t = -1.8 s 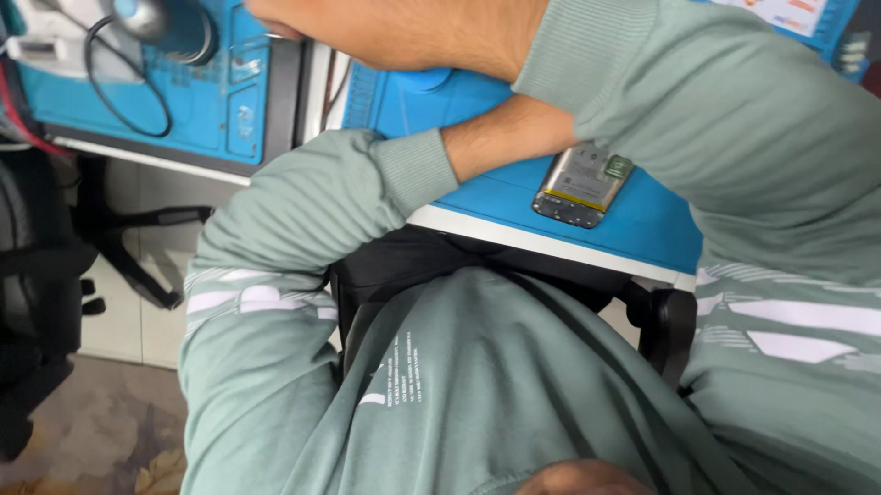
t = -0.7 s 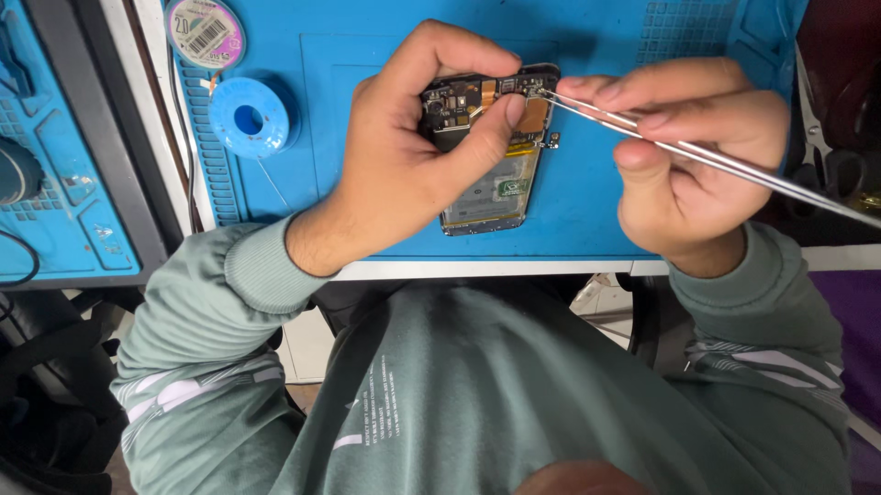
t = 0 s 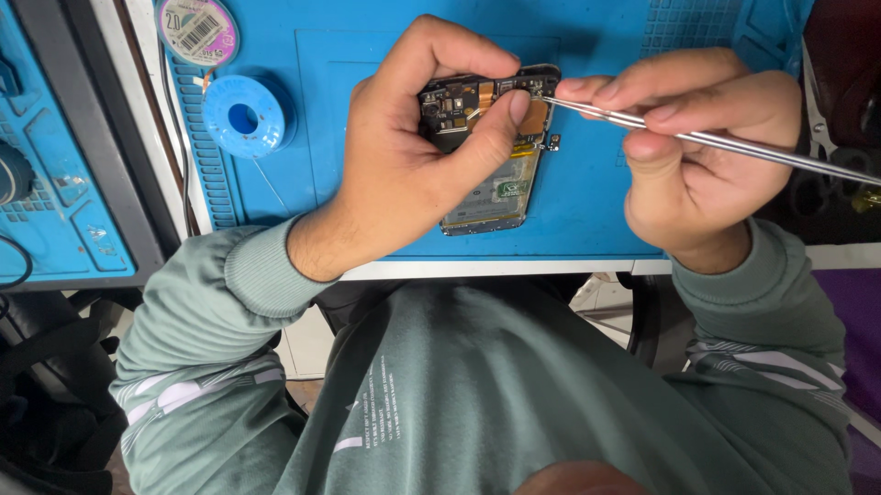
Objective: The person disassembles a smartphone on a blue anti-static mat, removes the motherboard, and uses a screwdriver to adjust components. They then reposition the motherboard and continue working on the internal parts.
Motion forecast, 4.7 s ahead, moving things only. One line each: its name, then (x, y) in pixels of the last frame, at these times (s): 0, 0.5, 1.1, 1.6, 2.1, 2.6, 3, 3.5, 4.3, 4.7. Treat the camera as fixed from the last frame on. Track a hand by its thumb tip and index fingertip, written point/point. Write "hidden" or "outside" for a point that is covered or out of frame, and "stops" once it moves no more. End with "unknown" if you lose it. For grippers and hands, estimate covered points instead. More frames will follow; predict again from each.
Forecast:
opened smartphone with exposed battery: (490, 151) (487, 154) (486, 155) (485, 155) (485, 155) (479, 156) (490, 153) (495, 152) (493, 135) (507, 139)
long metal tweezers: (723, 142) (716, 151) (711, 154) (708, 152) (706, 150) (699, 149) (730, 77) (697, 36) (647, 78) hidden
left hand: (521, 107)/(497, 75) (525, 108)/(495, 81) (526, 110)/(492, 89) (524, 110)/(491, 89) (525, 113)/(493, 86) (522, 111)/(482, 88) (508, 98)/(496, 81) (509, 79)/(500, 68) (506, 81)/(500, 30) (499, 91)/(511, 33)
right hand: (634, 137)/(670, 99) (634, 152)/(677, 110) (630, 160)/(675, 112) (627, 154)/(669, 114) (625, 151)/(673, 110) (619, 150)/(663, 109) (690, 87)/(708, 42) (630, 70)/(624, 66) (633, 69)/(652, 30) (527, 126)/(546, 31)

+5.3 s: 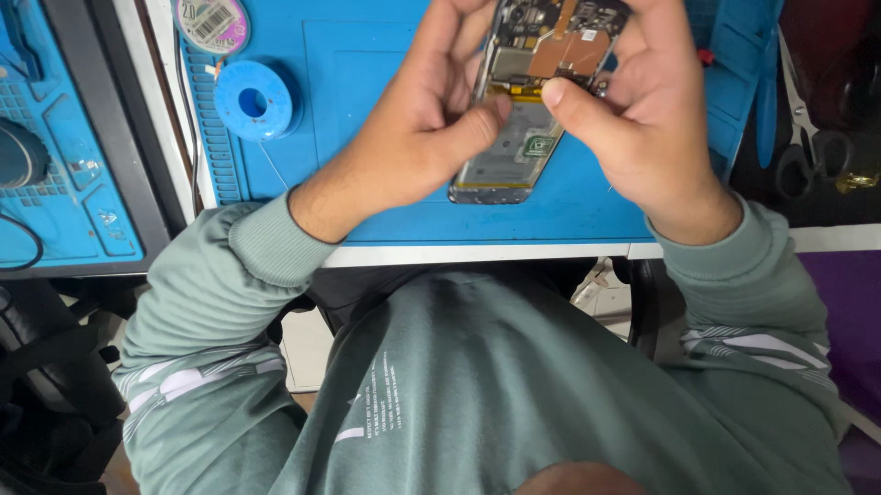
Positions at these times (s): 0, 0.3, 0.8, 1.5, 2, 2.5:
opened smartphone with exposed battery: (524, 104) (526, 101) (517, 109) (500, 78) (511, 82) (520, 92)
left hand: (499, 107)/(513, 8) (513, 85)/(519, 20) (506, 80)/(505, 28) (480, 56)/(472, 16) (496, 70)/(486, 15) (502, 83)/(498, 19)
right hand: (551, 90)/outside (552, 86)/outside (544, 100)/outside (581, 67)/(593, 3) (551, 73)/outside (558, 91)/outside

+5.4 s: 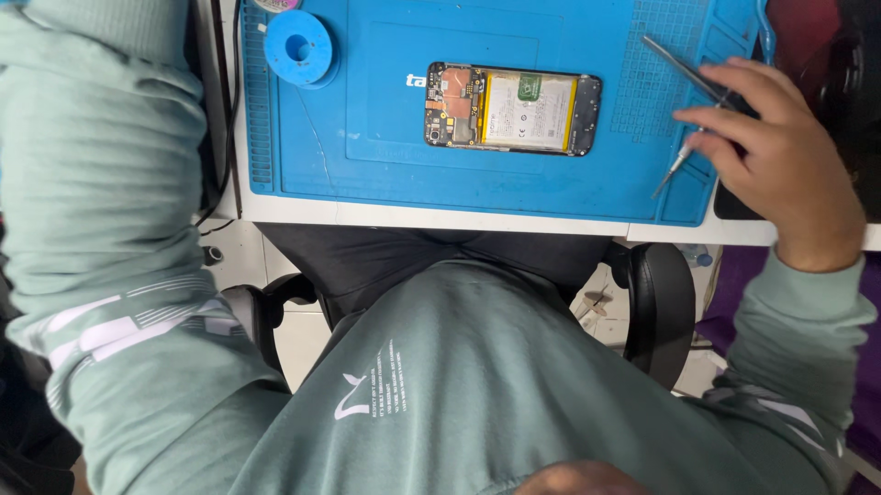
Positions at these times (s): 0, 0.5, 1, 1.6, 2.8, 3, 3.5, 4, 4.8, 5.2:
long metal tweezers: (702, 80) (740, 83) (729, 68) stops
silver precision screwdriver with red cap: (692, 140) (744, 112) (735, 111) stops
black plastic motherboard cover: hidden hidden (462, 31) (474, 74) (457, 108) stops
right hand: (691, 149)/(690, 121) (762, 134)/(771, 130) (648, 131)/(697, 53) (494, 76)/(492, 28) (469, 107)/(466, 67) (466, 138)/(464, 74) (470, 149)/(458, 80) (466, 151)/(466, 70) (470, 166)/(472, 80) (486, 162)/(481, 101)

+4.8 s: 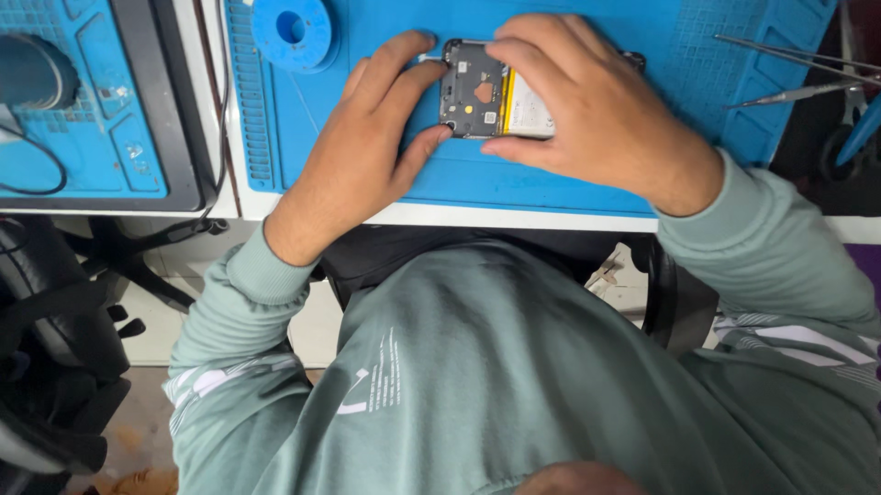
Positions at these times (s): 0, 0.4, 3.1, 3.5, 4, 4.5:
silver precision screwdriver with red cap: (797, 94) (797, 94) outside outside outside (557, 12)
left hand: (446, 139)/(440, 69) (446, 141)/(449, 96) outside/(517, 14) outside/(511, 39) outside/(517, 15) (460, 2)/(438, 12)
right hand: (488, 154)/(494, 57) (506, 148)/(504, 81) outside outside outside (546, 24)/outside

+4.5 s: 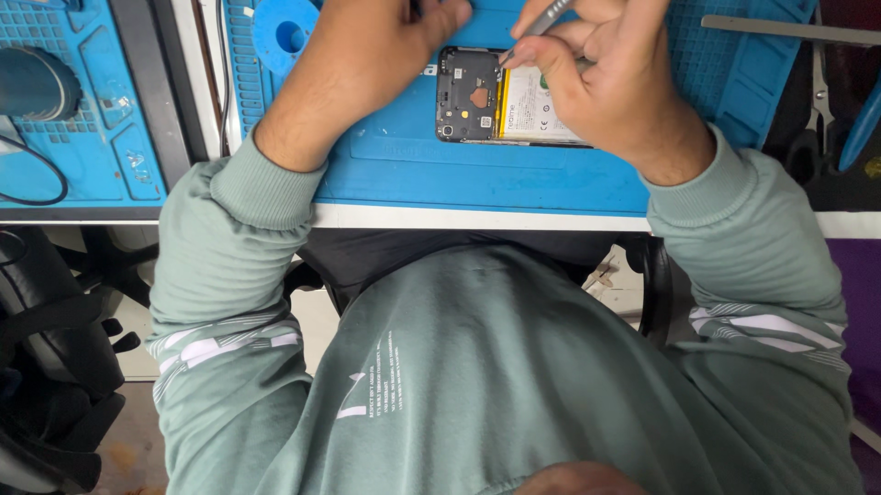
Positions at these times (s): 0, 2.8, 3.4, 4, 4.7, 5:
silver precision screwdriver with red cap: (548, 19) (512, 36) outside outside stops
right hand: (537, 32)/outside (497, 55)/outside (561, 9)/outside stops

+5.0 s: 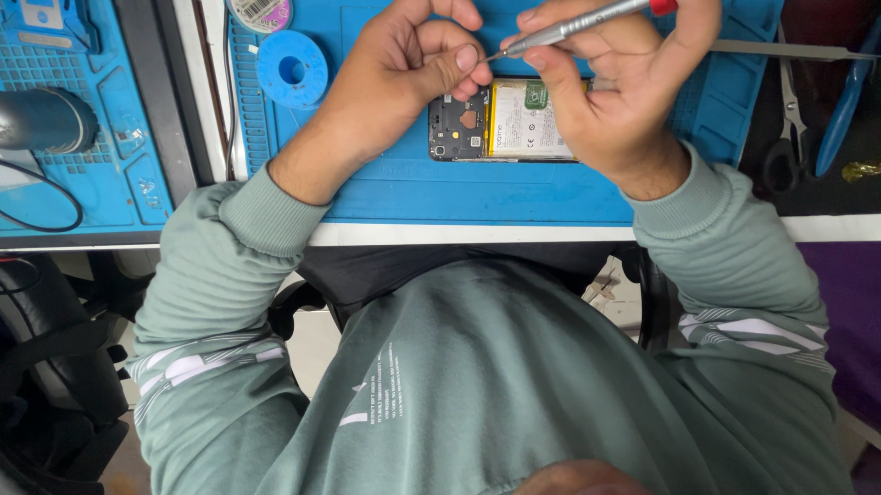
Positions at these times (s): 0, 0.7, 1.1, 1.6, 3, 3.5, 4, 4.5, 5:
silver precision screwdriver with red cap: (584, 22) (561, 30) (525, 67) (502, 104) (483, 137) (478, 108) (485, 93) (550, 41) (547, 40)
left hand: (470, 50)/(474, 27) (469, 53)/(474, 37) (431, 15)/(449, 25) (435, 22)/(447, 35) unknown
right hand: (541, 37)/outside (537, 45)/outside (502, 95)/(546, 19) (502, 116)/(508, 83) (481, 115)/(484, 101) (469, 112)/(481, 79) (476, 108)/(490, 43) (530, 46)/outside (526, 53)/outside

